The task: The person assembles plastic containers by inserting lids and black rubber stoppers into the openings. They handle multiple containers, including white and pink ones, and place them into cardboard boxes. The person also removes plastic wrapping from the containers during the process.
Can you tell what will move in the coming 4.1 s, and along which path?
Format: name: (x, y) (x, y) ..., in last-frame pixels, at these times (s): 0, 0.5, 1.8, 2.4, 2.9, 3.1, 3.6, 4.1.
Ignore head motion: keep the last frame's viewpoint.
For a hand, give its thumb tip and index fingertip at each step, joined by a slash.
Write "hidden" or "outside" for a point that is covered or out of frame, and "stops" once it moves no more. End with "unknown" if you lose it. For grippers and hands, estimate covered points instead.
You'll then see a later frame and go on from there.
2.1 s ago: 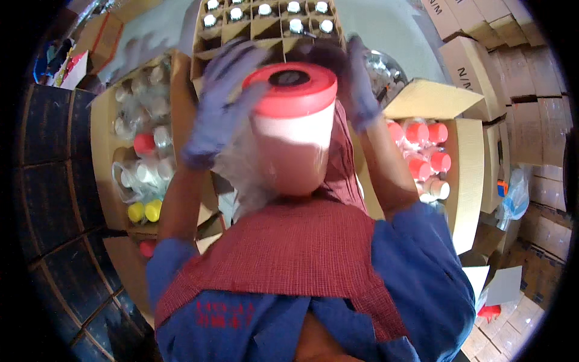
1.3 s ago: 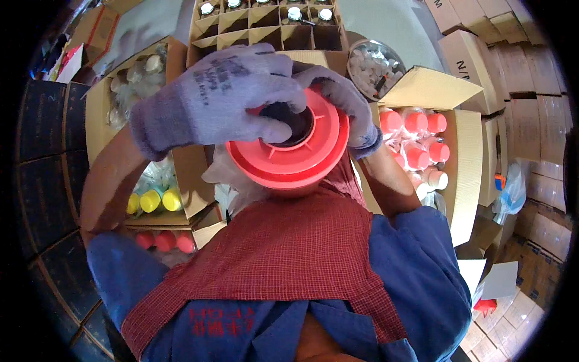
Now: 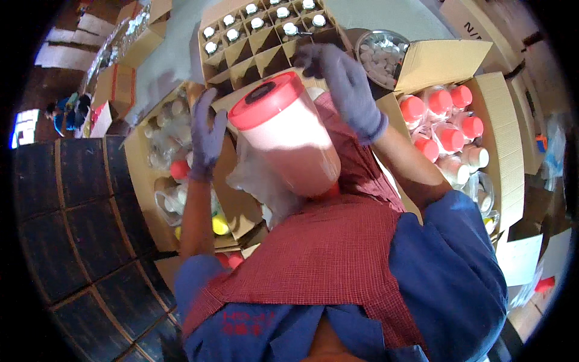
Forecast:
pink thermos jug with red base: (288, 138) (297, 137) (268, 105) (282, 114) (283, 115) (294, 140) (293, 147) (281, 128)
black round stopper: (259, 92) (272, 85) (278, 86) (296, 106) hidden hidden hidden (290, 91)
left hand: (222, 107)/(219, 88) (245, 107)/(254, 89) (334, 108)/(340, 82) (328, 137)/(326, 111) (329, 130)/(332, 110) (290, 130)/(299, 102) (267, 106)/(277, 92) (335, 107)/(324, 85)
right hand: (309, 54)/(292, 53) (291, 73)/(285, 72) (314, 49)/(285, 61) (333, 49)/(291, 83) (325, 49)/(290, 81) (340, 48)/(314, 71) (301, 45)/(284, 69) (261, 80)/(258, 95)

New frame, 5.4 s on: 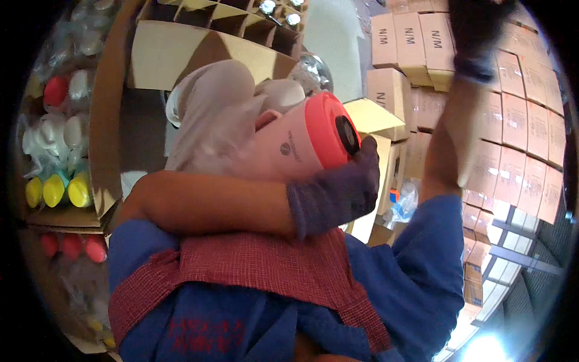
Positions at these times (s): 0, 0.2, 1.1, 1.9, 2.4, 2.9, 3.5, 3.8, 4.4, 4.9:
pink thermos jug with red base: (299, 143) (277, 142) (268, 112) (297, 64) (279, 121) (274, 163) (285, 178) (254, 155) (286, 161) (285, 157)
black round stopper: (347, 135) (337, 126) (275, 80) (294, 62) (279, 108) (302, 143) (276, 147) (237, 97) (283, 126) (279, 121)
metal pronged wrench: (273, 19) (273, 19) hidden hidden (364, 86) (331, 78) (288, 70) (268, 68) (298, 101) (309, 104)
left hand: (355, 185)/(356, 164) (348, 177)/(346, 162) (261, 23)/(272, 23) (284, 12)/(283, 11) (330, 80)/(337, 66) (313, 128)/(324, 120) (289, 122)/(293, 108) (261, 70)/(263, 51) (257, 81)/(297, 88) (272, 107)/(296, 101)
right hand: outside (283, 21)/(247, 20) (346, 62)/(302, 49) (323, 56)/(299, 50) (313, 89)/(287, 67) (316, 106)/(298, 89) (303, 158)/(313, 120) (274, 113)/(281, 87) (305, 141)/(316, 112) (298, 141)/(308, 106)

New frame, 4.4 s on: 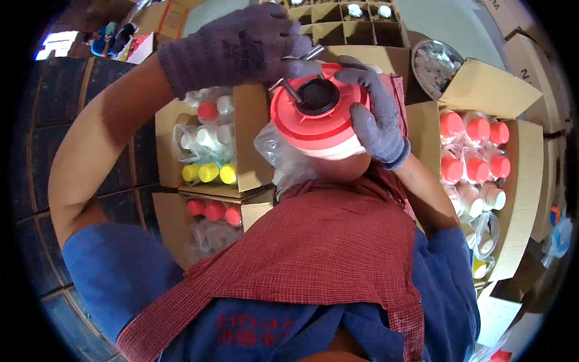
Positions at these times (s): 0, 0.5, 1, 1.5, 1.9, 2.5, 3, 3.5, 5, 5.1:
pink thermos jug with red base: (326, 127) (322, 122) (316, 125) (323, 131) (318, 135) (323, 75) (318, 51) (320, 101) (331, 113) (332, 111)
black round stopper: (317, 97) (309, 93) (300, 92) (311, 99) (306, 111) (320, 65) (317, 51) (316, 72) (330, 70) (330, 66)
metal pronged wrench: (294, 72) (306, 71) (280, 79) (303, 93) (290, 46) (283, 21) (312, 29) (301, 23) stops
left hand: (274, 71)/(310, 63) (296, 84)/(319, 73) (294, 83)/(312, 63) (299, 84)/(322, 75) (303, 90)/(301, 80) (289, 11)/(285, 17) (321, 19)/(311, 18) (293, 88)/(294, 55) (311, 86)/(324, 83) (322, 87)/(333, 80)
right hand: (345, 107)/(346, 77) (330, 106)/(337, 75) (328, 97)/(330, 75) (350, 101)/(341, 76) (346, 109)/(332, 82) (355, 71)/(343, 52) (349, 53)/(341, 43) (367, 65)/(347, 64) (376, 38)/(339, 54) (373, 35)/(339, 50)

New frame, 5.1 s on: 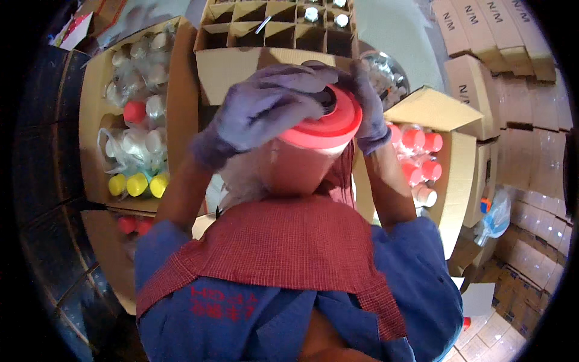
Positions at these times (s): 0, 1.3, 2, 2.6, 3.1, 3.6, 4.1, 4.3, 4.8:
pink thermos jug with red base: (308, 143) (316, 100) (304, 155) (309, 178) (325, 166) (329, 186) (324, 193) (323, 191) (325, 188)
black round stopper: (324, 100) (331, 97) (307, 133) (324, 178) (353, 167) (345, 209) (342, 216) (341, 213) (342, 211)
metal pronged wrench: (263, 24) (271, 17) (319, 136) (337, 147) (355, 186) (369, 220) (378, 255) (377, 251) (353, 236)
left hand: (313, 124)/(321, 115) (270, 26)/(268, 28) (285, 102)/(311, 84) (305, 132)/(328, 118) (334, 131)/(342, 115) (341, 137)/(351, 136) (343, 149)/(354, 148) (341, 145)/(353, 146) (343, 135)/(356, 140)
right hand: (359, 65)/(314, 69) (340, 33)/(318, 43) (349, 146)/(326, 122) (367, 180)/(342, 176) (365, 175)/(371, 161) (392, 213)/(386, 201) (382, 223)/(371, 221) (378, 227)/(365, 217) (384, 223)/(358, 217)

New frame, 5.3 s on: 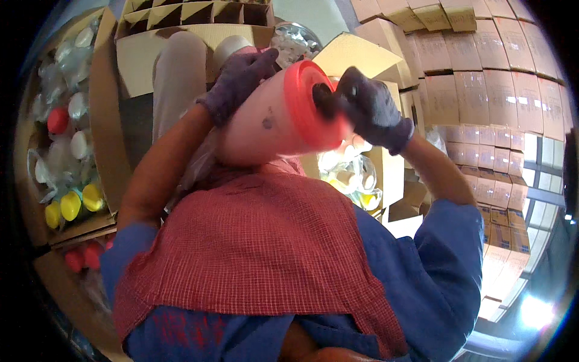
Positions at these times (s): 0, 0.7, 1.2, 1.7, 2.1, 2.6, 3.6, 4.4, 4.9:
pink thermos jug with red base: (279, 118) (279, 130) (270, 136) (276, 126) (277, 122) (277, 129) (283, 126) (278, 126) (275, 130)
black round stopper: (324, 100) (320, 132) (317, 148) (319, 122) (332, 115) (320, 129) (331, 118) (322, 129) (315, 130)
metal pronged wrench: (346, 143) (368, 163) (358, 147) (348, 134) (354, 96) (365, 148) (352, 115) (363, 144) (345, 150)
left hand: (279, 59)/(276, 74) (291, 68)/(296, 80) (287, 70)/(299, 76) (287, 65)/(288, 71) (284, 64)/(279, 69) (290, 85)/(296, 76) (282, 61)/(274, 80) (292, 86)/(299, 77) (295, 81)/(299, 86)
right hand: (335, 96)/(337, 94) (353, 138)/(339, 134) (340, 137)/(315, 134) (332, 129)/(334, 112) (348, 99)/(343, 107) (351, 129)/(338, 119) (337, 115)/(341, 108) (348, 125)/(341, 116) (337, 131)/(332, 120)

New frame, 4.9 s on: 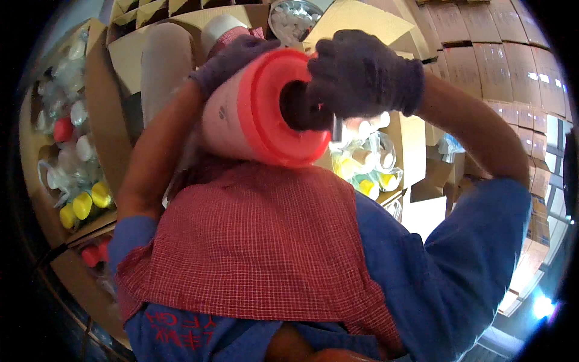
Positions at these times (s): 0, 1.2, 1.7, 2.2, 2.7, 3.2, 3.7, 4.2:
pink thermos jug with red base: (262, 110) (264, 107) (261, 113) (260, 105) (241, 73) (200, 22) (211, 34) (219, 48)
black round stopper: (300, 105) (299, 103) (296, 110) (296, 93) (271, 27) (197, 3) (209, 10) (228, 11)
metal pronged wrench: (337, 127) (353, 123) (348, 122) (322, 100) outside outside outside outside
clear plastic bag: (186, 158) (186, 158) (186, 158) (186, 158) (186, 158) (186, 158) (152, 143) (90, 51)
left hand: (278, 53)/(286, 58) (269, 45)/(281, 48) (267, 43)/(280, 53) (264, 37)/(268, 52) (213, 20)/(216, 15) (182, 35)/(177, 15) (166, 41)/(159, 38) unknown
right hand: (328, 104)/(319, 92) (343, 95)/(323, 85) (321, 103)/(293, 96) (304, 104)/(301, 70) (257, 10)/(279, 13) outside outside outside

